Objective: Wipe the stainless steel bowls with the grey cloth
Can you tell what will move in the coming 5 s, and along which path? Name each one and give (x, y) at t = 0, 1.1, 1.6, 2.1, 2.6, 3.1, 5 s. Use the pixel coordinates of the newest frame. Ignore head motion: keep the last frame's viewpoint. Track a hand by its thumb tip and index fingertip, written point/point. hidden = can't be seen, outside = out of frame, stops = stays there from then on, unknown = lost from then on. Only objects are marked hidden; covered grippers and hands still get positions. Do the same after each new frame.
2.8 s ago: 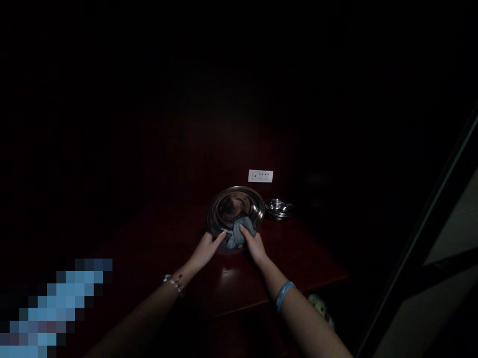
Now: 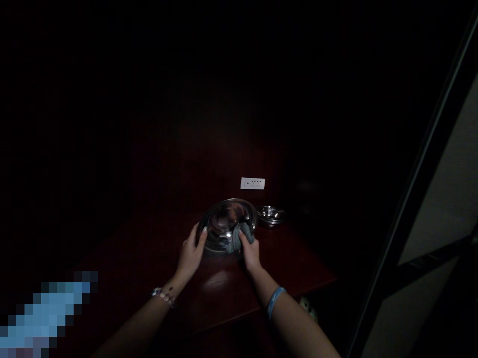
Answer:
grey cloth: (241, 235) (247, 230) (241, 235) (232, 237) (237, 238) stops
left hand: (206, 230)/(206, 222) (212, 234)/(215, 240) (224, 240)/(227, 233) unknown
right hand: (241, 231)/(239, 232) (244, 229)/(243, 227) (242, 230)/(241, 226) (229, 234)/(226, 233) (237, 233)/(235, 230) stops

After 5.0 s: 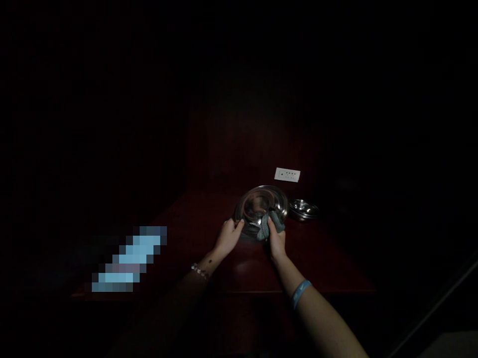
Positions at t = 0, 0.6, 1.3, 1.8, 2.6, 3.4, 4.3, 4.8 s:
grey cloth: (270, 224) (270, 223) (270, 225) (274, 222) (274, 221) (272, 223) (295, 208) (266, 196)
left hand: (243, 219)/(245, 221) (259, 230)/(259, 222) (245, 217)/(243, 212) (246, 217)/(244, 206) (239, 213)/(240, 210) (239, 213)/(238, 201) (246, 226)/(246, 209) (238, 228)/(239, 209)
right hand: (270, 219)/(269, 216) (272, 220)/(270, 217) (270, 220)/(269, 215) (273, 219)/(272, 215) (273, 219)/(274, 214) (269, 220)/(267, 217) (287, 213)/(291, 206) (270, 203)/(266, 195)

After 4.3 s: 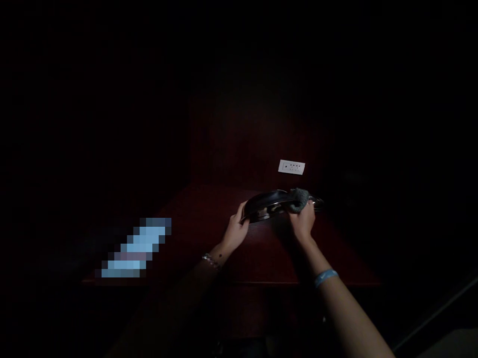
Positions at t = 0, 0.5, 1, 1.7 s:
large stainless steel bowl: (270, 205) (256, 203) (248, 199) (239, 195)
grey cloth: (298, 200) (268, 187) (256, 180) (393, 167)
right hand: (290, 205)/(294, 198) (273, 194)/(269, 186) (256, 197)/(258, 163) (351, 168)/(432, 148)

